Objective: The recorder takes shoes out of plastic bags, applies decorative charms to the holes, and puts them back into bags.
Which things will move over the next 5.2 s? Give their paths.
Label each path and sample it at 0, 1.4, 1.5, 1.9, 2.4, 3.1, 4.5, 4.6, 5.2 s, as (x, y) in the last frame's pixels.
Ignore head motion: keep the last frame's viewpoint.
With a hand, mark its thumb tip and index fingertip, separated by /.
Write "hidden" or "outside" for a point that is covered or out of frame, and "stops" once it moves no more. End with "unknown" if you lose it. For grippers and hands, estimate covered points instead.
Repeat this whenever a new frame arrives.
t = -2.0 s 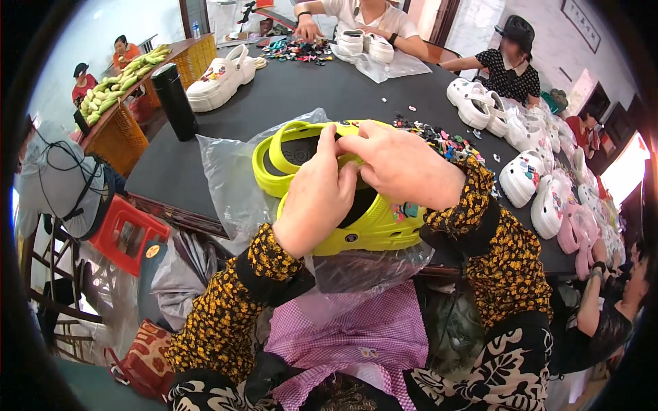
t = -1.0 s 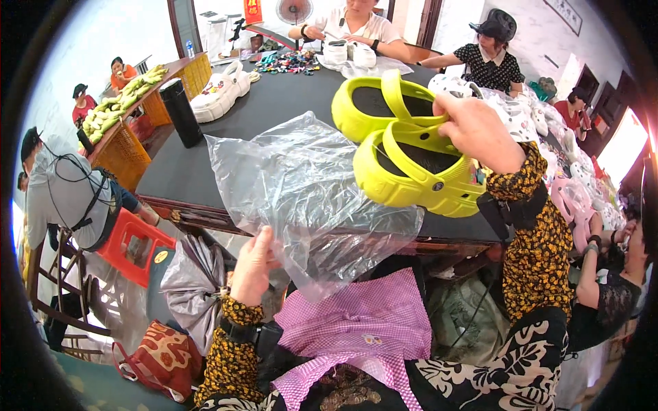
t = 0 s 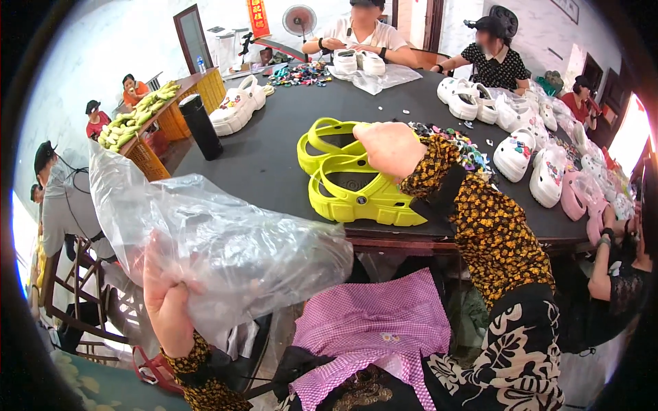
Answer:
pair of lime green clogs: (355, 173) (426, 177) stops
clear plastic bag: (216, 245) (387, 258) (393, 259) (413, 270) (415, 296) (362, 256) (413, 256) (413, 259) (412, 295)
left hand: (183, 290)/(155, 233) (271, 272)/(248, 222) (272, 278)/(234, 215) (290, 277)/(287, 266) (358, 310)/(362, 254) (342, 251)/(339, 233) (407, 306)/(422, 263) (405, 305)/(422, 264) (381, 301)/(411, 278)
right hand: (367, 147)/(365, 141) (476, 246)/(479, 239) (480, 241)/(485, 233) (498, 251)/(505, 245) (481, 271)/(494, 262) (408, 339)/(376, 274) (426, 286)/(423, 260) (425, 289)/(421, 262) (427, 311)/(431, 248)

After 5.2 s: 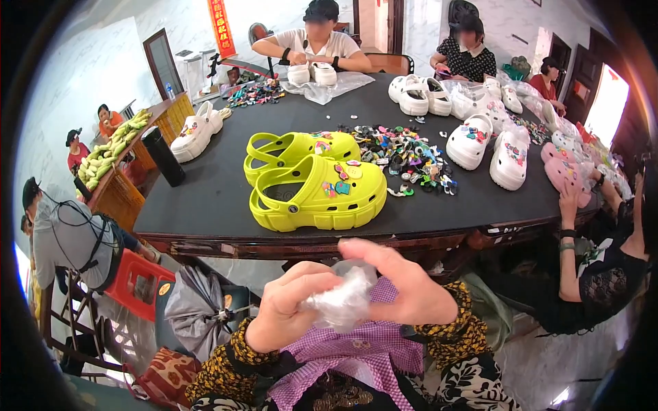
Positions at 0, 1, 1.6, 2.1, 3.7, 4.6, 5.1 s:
clear plastic bag: (341, 296) (275, 187) (296, 171) (305, 168) (293, 182) stops
left hand: (316, 303)/(336, 279) (249, 184)/(261, 168) (284, 187)/(298, 172) (298, 189)/(303, 183) (296, 178)/(290, 166) (297, 182)/(291, 168) (303, 182)/(296, 170)
right hand: (361, 311)/(352, 247) (399, 220)/(396, 206) (407, 197)/(403, 193) (406, 202)/(403, 198) (407, 206)/(405, 201) (422, 171)/(414, 166) (438, 128)/(424, 118)

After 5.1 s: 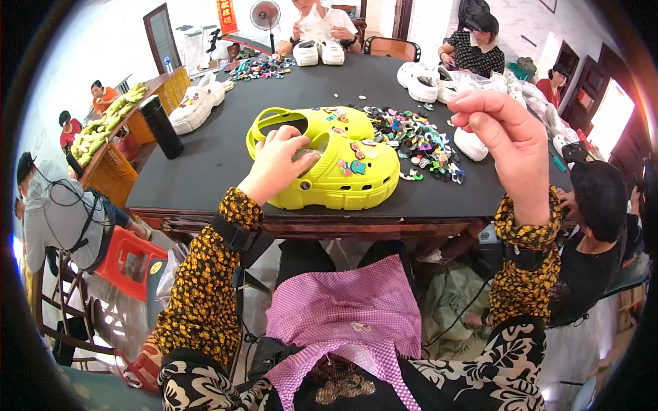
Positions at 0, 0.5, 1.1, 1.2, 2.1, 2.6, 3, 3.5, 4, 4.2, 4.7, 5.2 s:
pair of lime green clogs: (323, 156) (323, 156) (312, 169) (314, 168) (394, 74) (473, 90) (439, 112) stops
clear plastic bag: (306, 156) (306, 156) hidden hidden (389, 69) hidden hidden hidden hidden hidden hidden hidden
green woven sack: (452, 303) (452, 303) (452, 303) (452, 303) (452, 303) (452, 303) (452, 303) (452, 303) (454, 306) (458, 305) (458, 285) (461, 297)
left hand: (314, 158)/(306, 145) (317, 158)/(309, 143) (311, 162)/(306, 146) (307, 163)/(303, 147) (277, 173)/(284, 156) (297, 200)/(299, 189) (287, 188)/(290, 179) (281, 183)/(283, 176) (354, 217)/(364, 210) (398, 255)/(408, 251) (429, 297)/(435, 285) (417, 281)/(424, 269)
right hand: (474, 116)/(461, 104) outside (312, 145)/(306, 125) (307, 144)/(301, 124) (417, 56)/(419, 53) (472, 102)/(474, 100) (496, 140)/(496, 138) (504, 242)/(504, 236) (459, 317)/(470, 311) (470, 313)/(472, 312) (493, 305)/(484, 291) (510, 310)/(507, 295)

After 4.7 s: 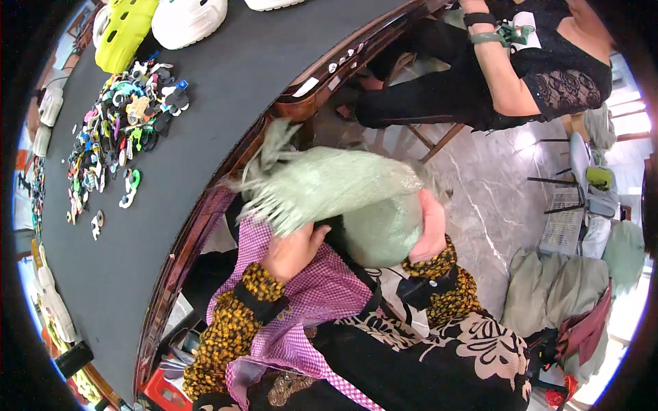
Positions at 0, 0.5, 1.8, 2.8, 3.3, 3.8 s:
green woven sack: (344, 195) (359, 213) (359, 153) (365, 164) (361, 177) (373, 169)
left hand: (324, 228)/(320, 207) (301, 208)/(292, 194) (353, 204)/(350, 181) (328, 182)/(332, 160) (309, 174)/(310, 151) (323, 171)/(325, 149)
right hand: (416, 190)/(388, 175) (450, 197)/(431, 173) (377, 207)/(378, 193) (360, 190)/(356, 179) (361, 205)/(356, 202) (471, 54)/(466, 65)

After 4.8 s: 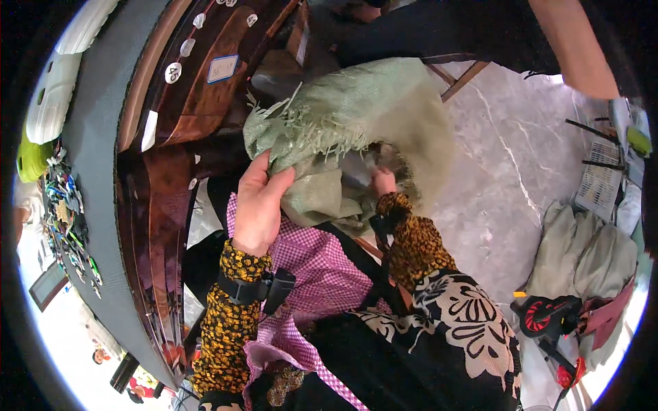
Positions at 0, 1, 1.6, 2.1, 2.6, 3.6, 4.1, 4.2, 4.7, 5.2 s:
green woven sack: (350, 139) (282, 307) stops
frosted drawstring shoe bag: (357, 170) (368, 197) (371, 277) outside (129, 392) (117, 264) (113, 280) (113, 276) (120, 257) (105, 286)
light blue clog: hidden hidden (365, 336) outside outside (133, 301) (133, 316) (132, 312) (133, 310) (123, 342)
light blue clog: hidden hidden hidden hidden outside (96, 297) (98, 315) (97, 311) (96, 307) (78, 334)
left hand: (276, 176)/(273, 148) (286, 204)/(266, 176) (278, 243)/(252, 206) (260, 266)/(249, 239) (188, 329)/(174, 320) (135, 325)/(125, 314) (135, 331)/(127, 318) (134, 331)/(127, 319) (137, 323)/(140, 320) (112, 354)/(113, 350)
right hand: (344, 176)/(345, 175) (382, 203)/(380, 188) (509, 368)/(566, 328) unknown

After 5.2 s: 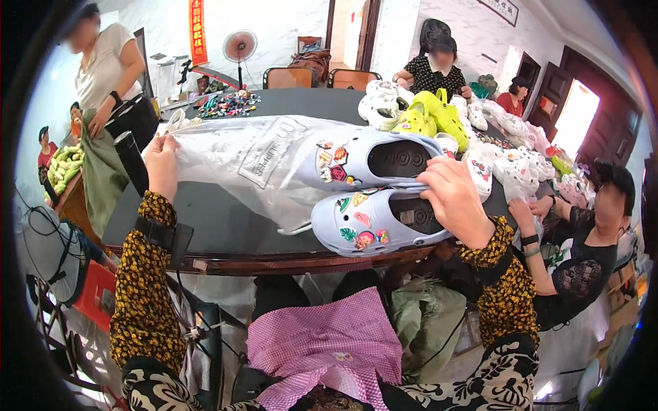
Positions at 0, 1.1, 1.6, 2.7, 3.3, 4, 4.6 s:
frosted drawstring shoe bag: (252, 162) (215, 165) stops
light blue clog: (378, 221) (331, 204) (297, 213) (281, 206) (257, 186) (263, 152) (277, 160)
light blue clog: (370, 160) (331, 143) (310, 168) (324, 180) (306, 200) (277, 199) (285, 204)
left hand: (169, 136)/(174, 141) (255, 216)/(257, 199) (277, 231)/(273, 210) (253, 234)/(261, 216) (272, 204)/(261, 192) (240, 189)/(242, 181) (263, 184)/(258, 181)
right hand: (428, 194)/(425, 180) (379, 185)/(381, 174) (331, 195)/(335, 188) (341, 196)/(343, 192) (308, 249)/(303, 234) (364, 247)/(360, 242) (421, 192)/(416, 190)

